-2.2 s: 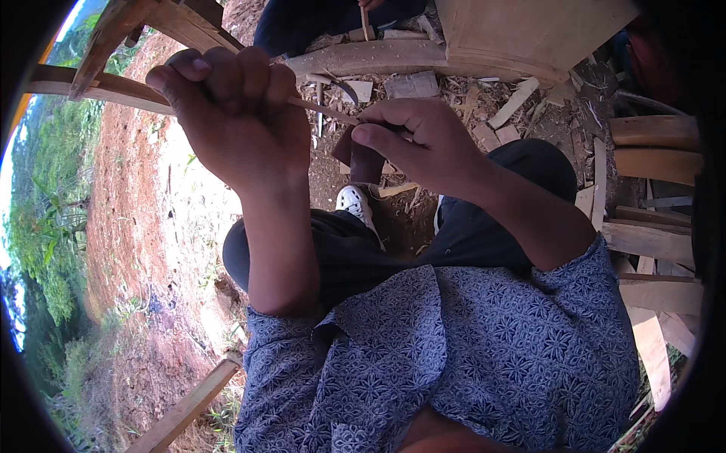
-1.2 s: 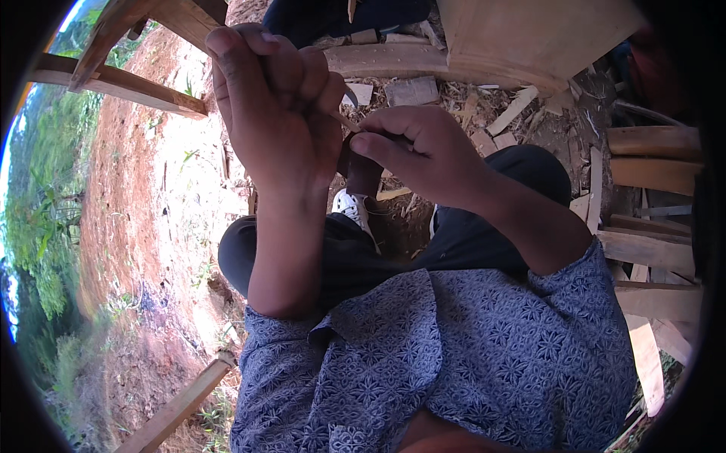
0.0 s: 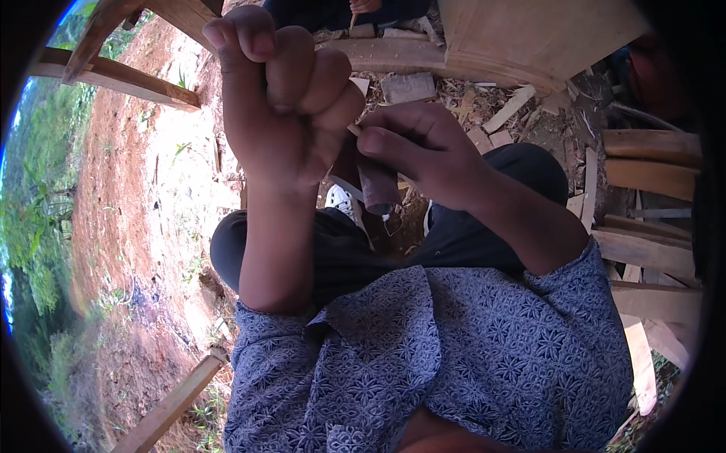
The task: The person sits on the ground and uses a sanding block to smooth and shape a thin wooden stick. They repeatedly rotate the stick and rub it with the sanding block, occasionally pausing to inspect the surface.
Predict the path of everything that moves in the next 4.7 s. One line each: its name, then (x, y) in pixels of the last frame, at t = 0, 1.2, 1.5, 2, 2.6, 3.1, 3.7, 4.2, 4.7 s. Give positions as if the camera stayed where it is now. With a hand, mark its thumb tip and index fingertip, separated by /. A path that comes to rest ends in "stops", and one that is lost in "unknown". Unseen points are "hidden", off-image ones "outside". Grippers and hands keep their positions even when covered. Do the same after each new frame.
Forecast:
thin wooden stick: (353, 128) (314, 111) (309, 111) (250, 108) (289, 96) (355, 102) (326, 106) (306, 134) (341, 25)
folded dark red sandpaper: (373, 179) (361, 178) (362, 185) (378, 159) (375, 168) (381, 153) (388, 168) (380, 198) (413, 105)
left hand: (204, 31)/(251, 50) (175, 31)/(203, 50) (182, 27)/(213, 37) (122, 61)/(133, 76) (152, 38)/(178, 48) (203, 25)/(250, 32) (150, 46)/(199, 52) (141, 49)/(160, 59) outside
right hand: (362, 142)/(342, 154) (355, 143)/(347, 156) (357, 153)/(346, 177) (381, 126)/(364, 145) (373, 142)/(362, 156) (372, 125)/(364, 143) (375, 133)/(368, 158) (356, 166)/(346, 184) (411, 71)/(391, 96)

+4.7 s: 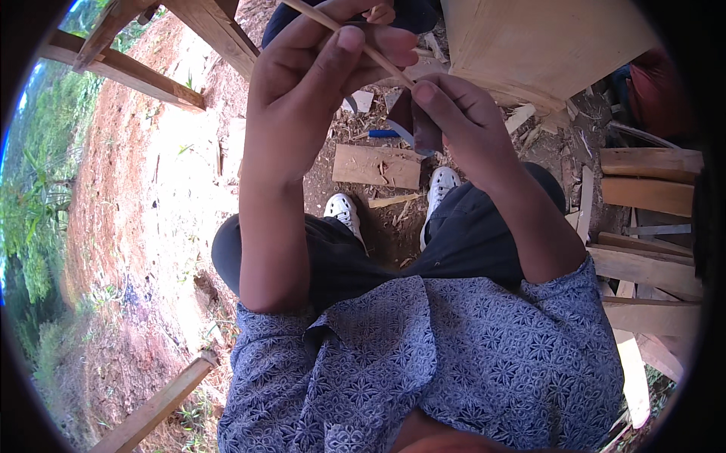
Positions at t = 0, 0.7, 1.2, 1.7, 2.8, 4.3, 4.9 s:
thin wooden stick: (356, 41) (347, 40) (405, 55) (410, 103) (410, 95) (434, 117) (426, 120)
folded dark red sandpaper: (417, 120) (434, 98) (451, 86) (452, 80) (417, 99) (459, 89) (440, 100)
left hand: (345, 10)/outside (367, 22)/(366, 38) (385, 69)/(383, 54) (389, 119)/(388, 134) (383, 125)/(382, 154) (404, 145)/(392, 194) (402, 155)/(390, 196)
right hand: (418, 89)/(397, 111) (444, 81)/(428, 67) (456, 60)/(441, 65) (446, 71)/(433, 76) (411, 100)/(406, 90) (476, 73)/(455, 61) (457, 85)/(439, 77)

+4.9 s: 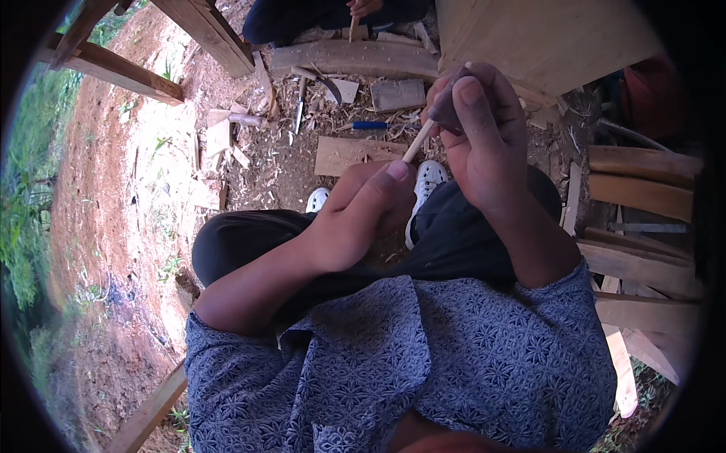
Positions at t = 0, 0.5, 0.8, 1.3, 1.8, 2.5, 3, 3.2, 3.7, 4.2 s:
thin wooden stick: (431, 122) (438, 123) (432, 132) (433, 109) (417, 116) (429, 116) (446, 128) (426, 95) (423, 79) (429, 79)
folded dark red sandpaper: (449, 102) (468, 91) (453, 106) (425, 134) (410, 145) (415, 147) (464, 107) (418, 124) (417, 103) (426, 103)
left hand: (403, 162)/(387, 206) (425, 209)/(379, 208) (427, 212)/(376, 215) (430, 198)/(377, 204) (424, 199)/(369, 205) (425, 207)/(373, 212) (435, 214)/(379, 214) (400, 156)/(392, 192) (387, 136)/(393, 157) (381, 136)/(377, 165)
right hand: (471, 87)/(449, 75) (493, 75)/(466, 63) (474, 95)/(451, 82) (444, 115)/(430, 99) (413, 142)/(405, 124) (411, 147)/(404, 132) (482, 94)/(467, 84) (428, 118)/(410, 114) (423, 104)/(410, 95) (457, 86)/(439, 80)

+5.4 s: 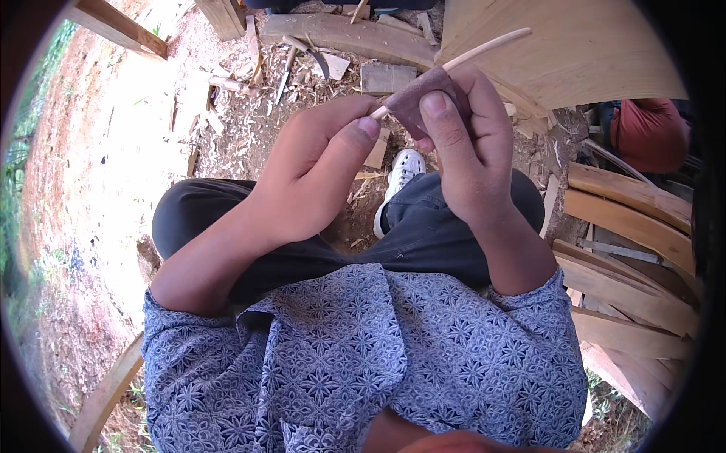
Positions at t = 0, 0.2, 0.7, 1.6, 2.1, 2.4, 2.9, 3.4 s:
thin wooden stick: (437, 72) (437, 79) (444, 73) (439, 71) (443, 67) (444, 81) (454, 79) (451, 78)
folded dark red sandpaper: (422, 102) (483, 72) (419, 105) (429, 97) (437, 92) (509, 69) (528, 68) (468, 85)
right hand: (469, 89)/(453, 80) (526, 73)/(511, 52) (452, 94)/(437, 83) (497, 83)/(475, 69) (467, 89)/(448, 74) (520, 72)/(497, 57) (500, 76)/(480, 64) (486, 88)/(467, 67)

